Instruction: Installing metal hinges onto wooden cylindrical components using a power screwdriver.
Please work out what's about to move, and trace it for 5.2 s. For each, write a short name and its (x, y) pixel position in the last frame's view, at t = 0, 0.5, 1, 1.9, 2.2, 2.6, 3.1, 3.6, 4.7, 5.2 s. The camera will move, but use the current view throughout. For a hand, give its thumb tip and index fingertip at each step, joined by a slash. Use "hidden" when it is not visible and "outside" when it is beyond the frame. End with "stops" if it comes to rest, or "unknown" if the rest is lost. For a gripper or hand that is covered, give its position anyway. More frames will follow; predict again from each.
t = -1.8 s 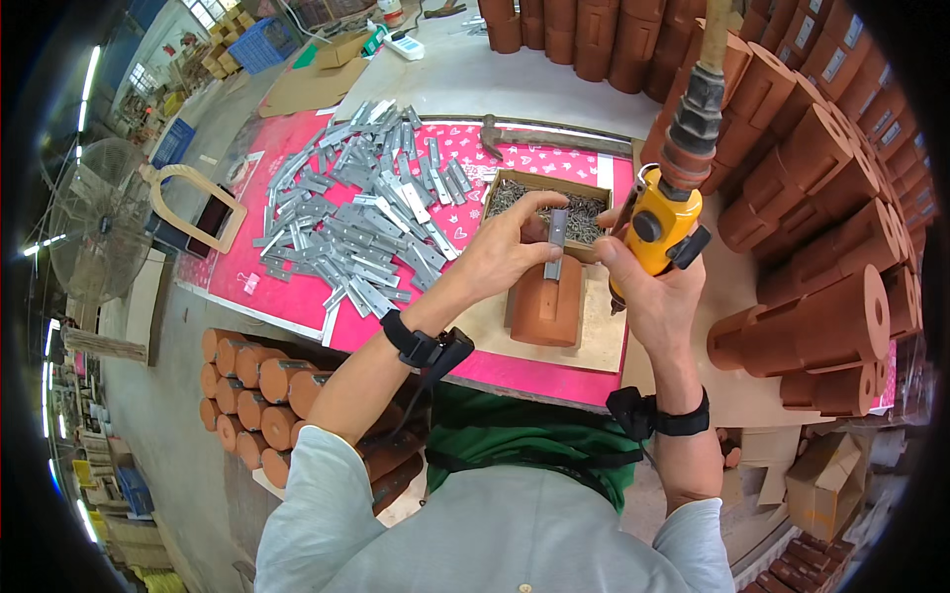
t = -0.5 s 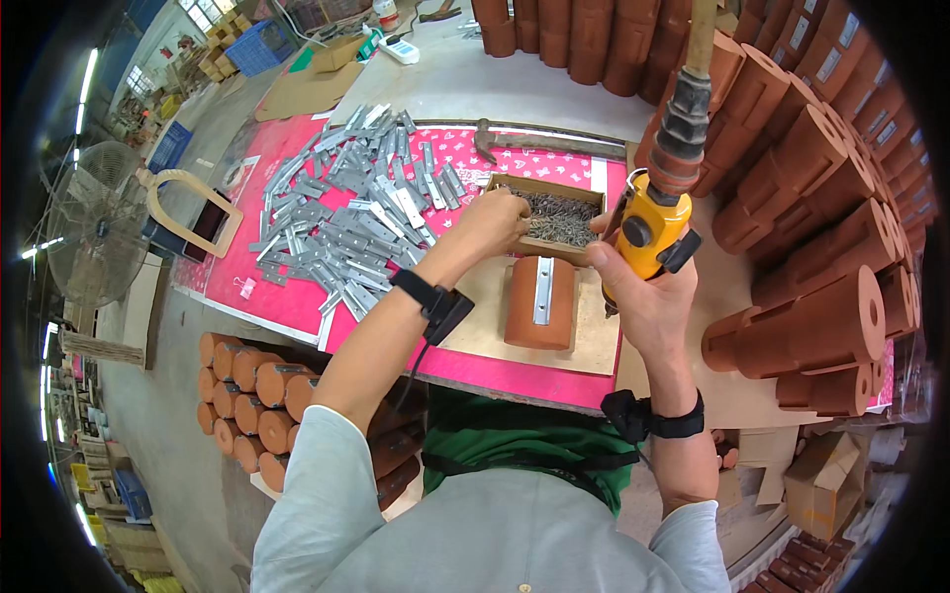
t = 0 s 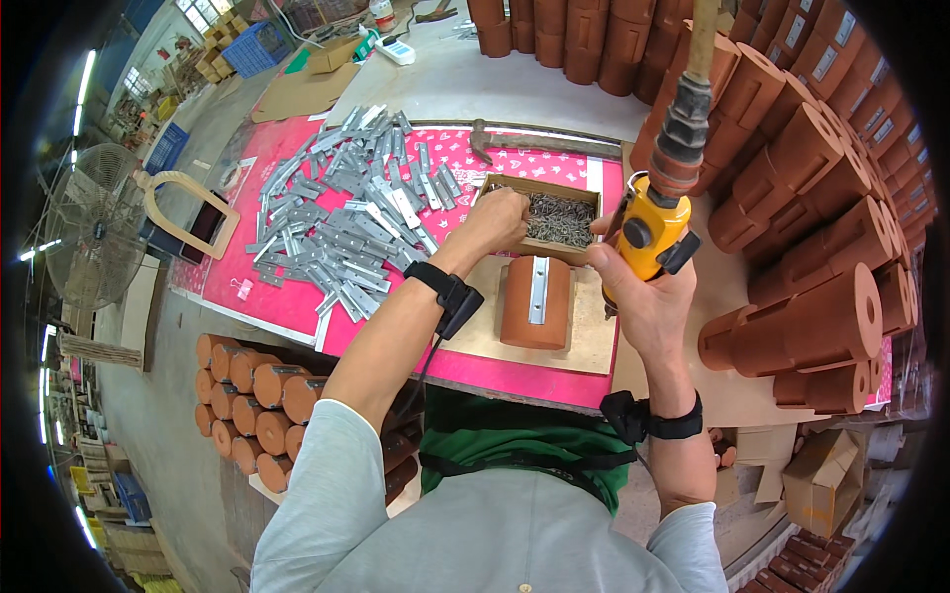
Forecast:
yellow power screwdriver: (655, 225) (651, 226) (648, 215) (627, 153) (617, 154) (611, 154) (607, 156) (610, 154) (585, 153) (584, 162)
left hand: (521, 223)/(518, 219) (520, 215)/(512, 209) (505, 248)/(510, 245) (543, 294)/(547, 271) (542, 294)/(548, 267) (540, 290)/(547, 265) (538, 288)/(543, 263) (539, 287)/(544, 264) (538, 272)/(541, 251) (544, 301)/(542, 243)
right hand: (591, 252)/(620, 219) (585, 252)/(615, 214) (580, 245)/(607, 213) (558, 174)/(567, 156) (551, 175)/(557, 157) (545, 176)/(551, 157) (542, 178)/(550, 156) (544, 177)/(554, 158) (529, 174)/(546, 158) (522, 189)/(545, 161)

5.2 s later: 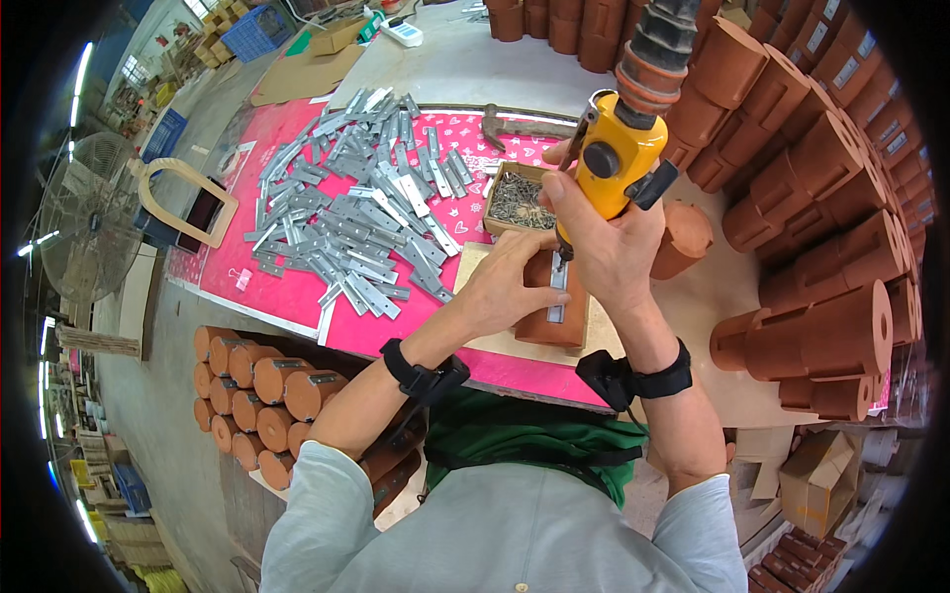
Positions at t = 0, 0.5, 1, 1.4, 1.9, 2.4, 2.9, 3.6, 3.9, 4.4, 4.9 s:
yellow power screwdriver: (616, 157) (616, 159) (626, 167) (641, 186) (667, 213) (629, 168) (728, 231) (718, 237) (716, 231) stops
right hand: (549, 182)/(574, 154) (551, 181)/(570, 160) (567, 180)/(578, 170) (555, 205)/(584, 173) (589, 210)/(625, 176) (576, 183)/(590, 157) (675, 231)/(688, 188) (664, 239)/(683, 193) (659, 238)/(681, 199) (663, 237)/(686, 194) (648, 240)/(681, 196)

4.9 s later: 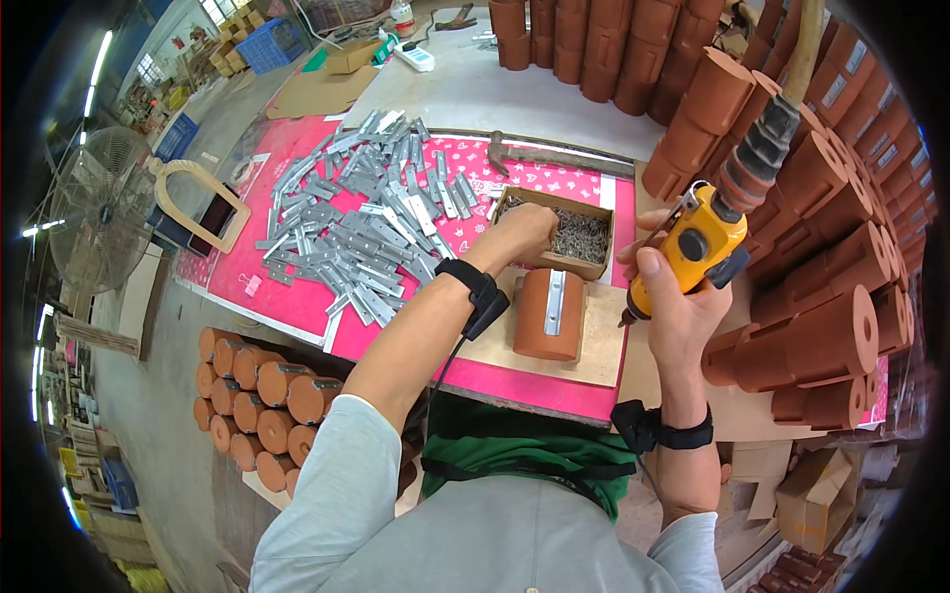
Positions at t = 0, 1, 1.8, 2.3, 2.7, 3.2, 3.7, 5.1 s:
yellow power screwdriver: (698, 243) (686, 225) (646, 205) (620, 203) (617, 210) (611, 217) (617, 220) (690, 252)
brown wooden cylinder: (549, 314) (549, 314) (549, 314) (549, 314) (549, 314) (549, 314) (549, 314) (565, 326)
small screw: hidden (556, 265) (558, 317) (556, 311) (556, 313) (554, 315) hidden hidden
left hand: (542, 241)/(544, 238) (540, 269)/(547, 260) (556, 324)/(560, 293) (546, 317)/(557, 285) (545, 315)/(556, 287) (544, 316)/(555, 292) (555, 362)/(557, 278) (568, 361)/(599, 291)
right hand: (635, 255)/(667, 216) (631, 241)/(652, 198) (584, 224)/(595, 189) (560, 222)/(575, 205) (544, 237)/(575, 207) (547, 243)/(568, 211) (548, 243)/(566, 217) (631, 270)/(659, 232)

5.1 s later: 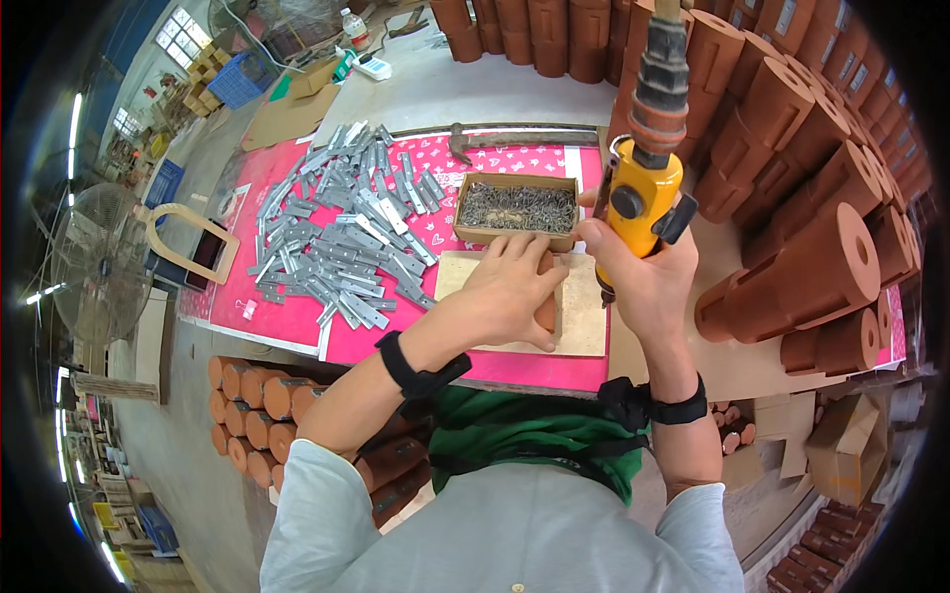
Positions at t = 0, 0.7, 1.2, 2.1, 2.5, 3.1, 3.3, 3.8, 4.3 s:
yellow power screwdriver: (641, 200) (630, 199) (671, 207) hidden hidden (619, 212) (604, 219) (692, 245) (723, 244)
brown wooden cylinder: (540, 301) (527, 284) (483, 303) (232, 471) (237, 461) (224, 470) stops
metal hinge plate: hidden (536, 271) (451, 287) (250, 476) (256, 468) hidden hidden hidden hidden
left hand: (552, 336)/(572, 261) (511, 329)/(520, 252) (484, 353)/(444, 267) (221, 483)/(241, 477) (224, 472)/(247, 468) (214, 490)/(208, 487) (203, 457)/(197, 437) (630, 270)/(603, 208) (652, 217)/(621, 176)
right hand: (579, 229)/(605, 186) (570, 225)/(595, 183) (638, 208)/(637, 187) (576, 194)/(574, 198) (567, 201)/(565, 208) (578, 222)/(588, 199) (554, 240)/(572, 203) (641, 263)/(665, 228) (676, 259)/(697, 230)

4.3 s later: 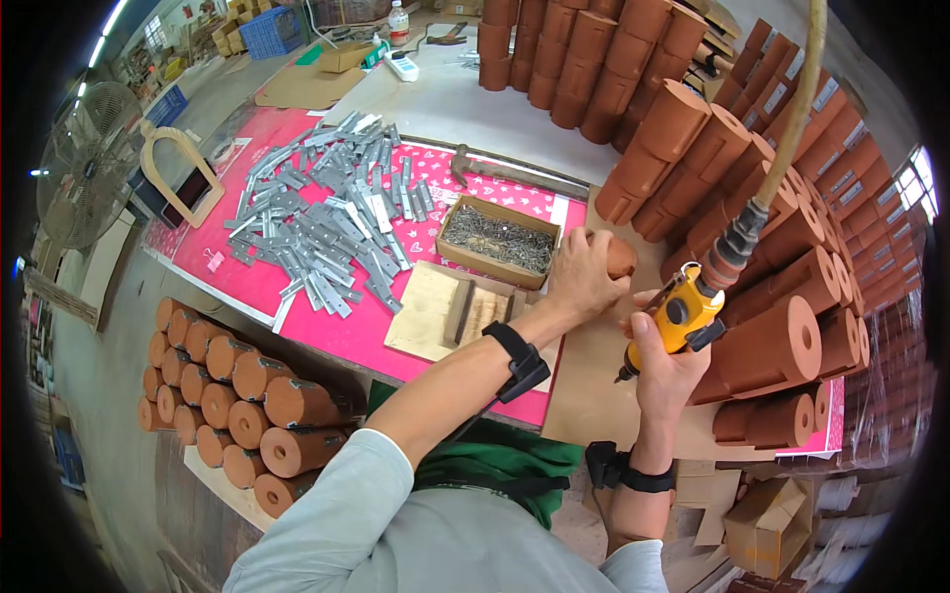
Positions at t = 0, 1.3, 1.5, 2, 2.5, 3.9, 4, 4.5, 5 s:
yellow power screwdriver: (684, 311) (611, 287) (610, 284) (614, 288) (609, 288) (608, 274) (611, 271) (614, 267) (619, 262)
brown wooden cylinder: (610, 261) (487, 311) stops
metal hinge plate: hidden hidden hidden (411, 214) (493, 269) (491, 296) stops
left hand: (622, 276)/(603, 233) (440, 263)/(435, 239) (406, 272)/(407, 240) (427, 226)/(415, 223) (511, 249)/(512, 247) (491, 250)/(496, 241) (494, 255)/(499, 247) (495, 251)/(501, 246) (504, 242)/(501, 238)
right hand: (639, 316)/(664, 295) (562, 289)/(582, 267) (562, 286)/(581, 266) (565, 293)/(591, 268) (555, 296)/(589, 262) (554, 286)/(581, 262) (553, 285)/(582, 260) (557, 282)/(585, 259) (561, 276)/(588, 255)

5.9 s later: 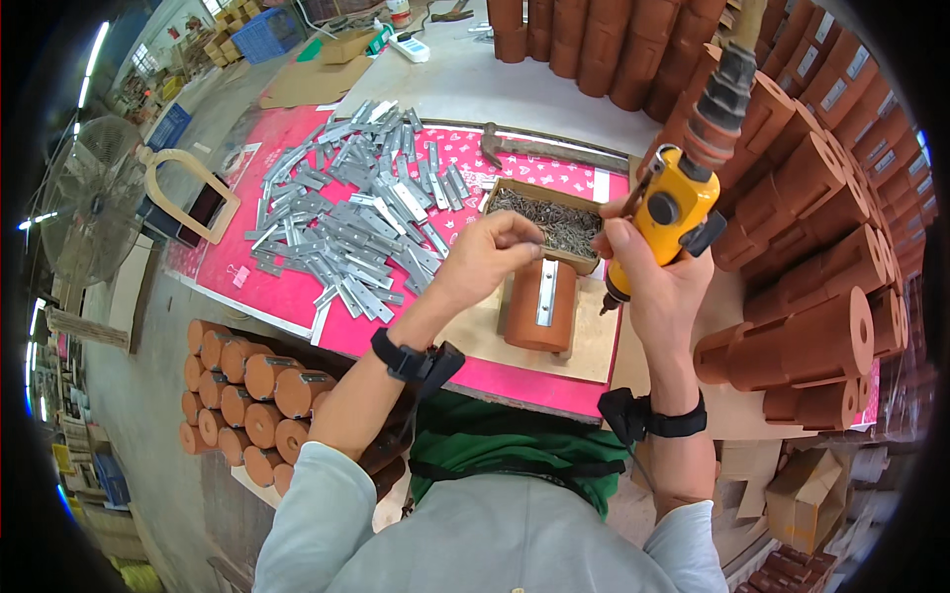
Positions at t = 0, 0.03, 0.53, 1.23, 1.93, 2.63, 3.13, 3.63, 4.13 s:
yellow power screwdriver: (671, 209) (667, 204) (647, 156) (611, 152) (607, 159) (608, 163) (608, 168) (615, 177) (614, 179)
small screw: (542, 248) (543, 253) (555, 283) (552, 269) (550, 272) (551, 273) hidden hidden hidden
left hand: (535, 248)/(537, 241) (536, 256)/(537, 249) (550, 290)/(555, 253) (544, 273)/(550, 246) (540, 274)/(548, 250) (540, 275)/(547, 253) (550, 321)/(553, 258) (555, 336)/(550, 239) (554, 335)/(549, 240)
right hand: (608, 227)/(633, 206) (605, 224)/(630, 202) (588, 172)/(592, 155) (560, 166)/(571, 150) (553, 176)/(569, 158) (552, 180)/(568, 160) (548, 191)/(570, 170) (553, 195)/(569, 169) (554, 194)/(563, 182)

